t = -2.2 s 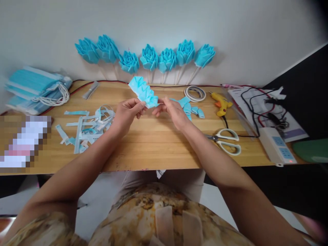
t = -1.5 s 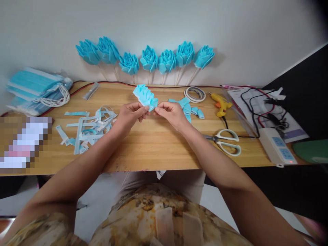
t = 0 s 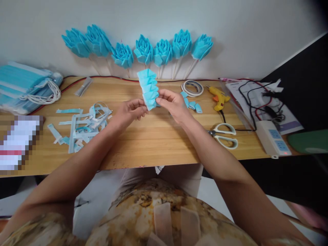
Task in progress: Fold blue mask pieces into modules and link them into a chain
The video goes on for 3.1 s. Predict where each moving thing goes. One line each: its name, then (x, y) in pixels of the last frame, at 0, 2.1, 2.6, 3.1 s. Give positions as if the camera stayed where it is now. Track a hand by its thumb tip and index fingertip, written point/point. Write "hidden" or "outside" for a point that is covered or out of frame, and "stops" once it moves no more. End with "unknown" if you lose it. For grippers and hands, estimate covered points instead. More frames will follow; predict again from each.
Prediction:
chain of folded blue mask modules: (149, 89) hidden hidden (135, 90)
right hand: (153, 99)/(152, 96) (245, 95)/(237, 94) (244, 97)/(238, 96) (246, 95)/(247, 85)

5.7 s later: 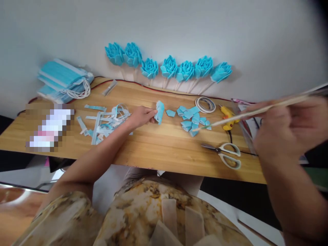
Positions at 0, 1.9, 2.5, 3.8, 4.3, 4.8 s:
chain of folded blue mask modules: (159, 112) (158, 118) (158, 118) (156, 110) (159, 97) (164, 98)
thin wooden stick: (254, 113) (241, 112) hidden (176, 88) (187, 106) (189, 105)
left hand: (157, 111)/(152, 122) (119, 113)/(121, 99) (129, 115)/(133, 107) (161, 118)/(156, 119) (169, 105)/(164, 107) (164, 107)/(164, 109)
right hand: (273, 99)/(260, 103) (243, 112)/(240, 114) unknown

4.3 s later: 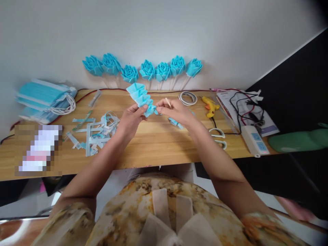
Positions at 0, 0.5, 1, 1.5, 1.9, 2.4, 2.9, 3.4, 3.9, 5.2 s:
chain of folded blue mask modules: (142, 99) (147, 100) (137, 100) (140, 102) (142, 103) (138, 101) (141, 103) (143, 102) (157, 102) (159, 103)
thin wooden stick: (168, 103) (170, 101) (173, 105) (173, 108) (173, 108) (174, 106) (165, 116) (169, 109) (167, 111) (171, 108)
left hand: (151, 105)/(148, 108) (147, 107)/(149, 109) (145, 109)/(143, 109) (146, 111)/(144, 110) (148, 111)/(147, 111) (144, 110)/(142, 111) (147, 111)/(144, 110) (149, 113)/(147, 110) (153, 114)/(152, 109) (155, 113)/(153, 118)
right hand: (155, 109)/(155, 112) (158, 107)/(158, 109) (161, 103)/(156, 97) (156, 109)/(155, 112) (156, 110)/(154, 112) (159, 106)/(157, 109) (151, 116)/(148, 118) (157, 109)/(157, 99) (157, 114)/(153, 98) (155, 112)/(154, 102)

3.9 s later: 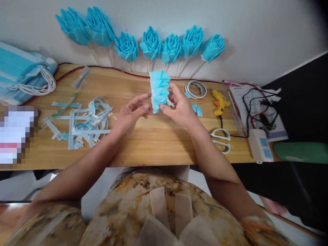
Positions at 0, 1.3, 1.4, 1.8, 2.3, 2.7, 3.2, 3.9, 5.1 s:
chain of folded blue mask modules: (159, 91) (161, 93) (158, 94) (143, 89) (141, 91) (145, 94) (144, 95) (143, 92) (130, 90)
thin wooden stick: (171, 103) (176, 101) (172, 102) (173, 101) (179, 102) (179, 101) (180, 101) (182, 100) (172, 104)
left hand: (153, 107)/(152, 99) (155, 106)/(152, 112) (157, 108)/(153, 111) (148, 101)/(142, 107) (145, 97)/(141, 105) (147, 97)/(143, 105) (149, 100)/(145, 106) (145, 100)/(143, 104) (140, 102)/(134, 97)
right hand: (157, 106)/(155, 84) (155, 104)/(155, 91) (154, 105)/(153, 90) (156, 105)/(155, 82) (167, 94)/(163, 93) (159, 98)/(161, 104) (158, 100)/(159, 105) (157, 100)/(157, 103) (150, 106)/(148, 105)

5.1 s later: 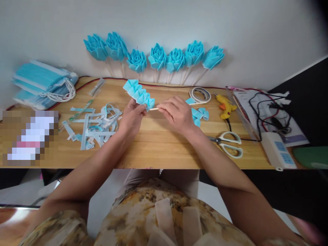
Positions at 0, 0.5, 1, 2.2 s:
thin wooden stick: (178, 106) (205, 97) hidden hidden
right hand: (157, 108)/(155, 108) (193, 96)/(179, 89) (248, 101)/(245, 99) (156, 106)/(151, 102)

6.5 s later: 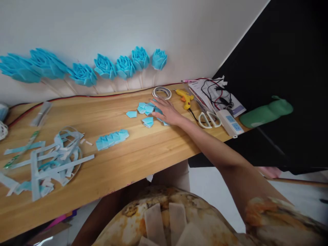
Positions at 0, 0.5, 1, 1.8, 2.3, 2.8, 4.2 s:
folded blue mask module: hidden hidden (139, 108) (141, 112) (140, 116) (141, 106) (130, 112)
pile of folded blue mask modules: (152, 113) (148, 122) (154, 125) stops
right hand: (152, 114)/(150, 102) (143, 114)/(137, 107) (140, 108)/(135, 107) (144, 106)/(135, 104) (139, 112)/(134, 106) (139, 99)/(136, 98) (131, 112)/(134, 112)

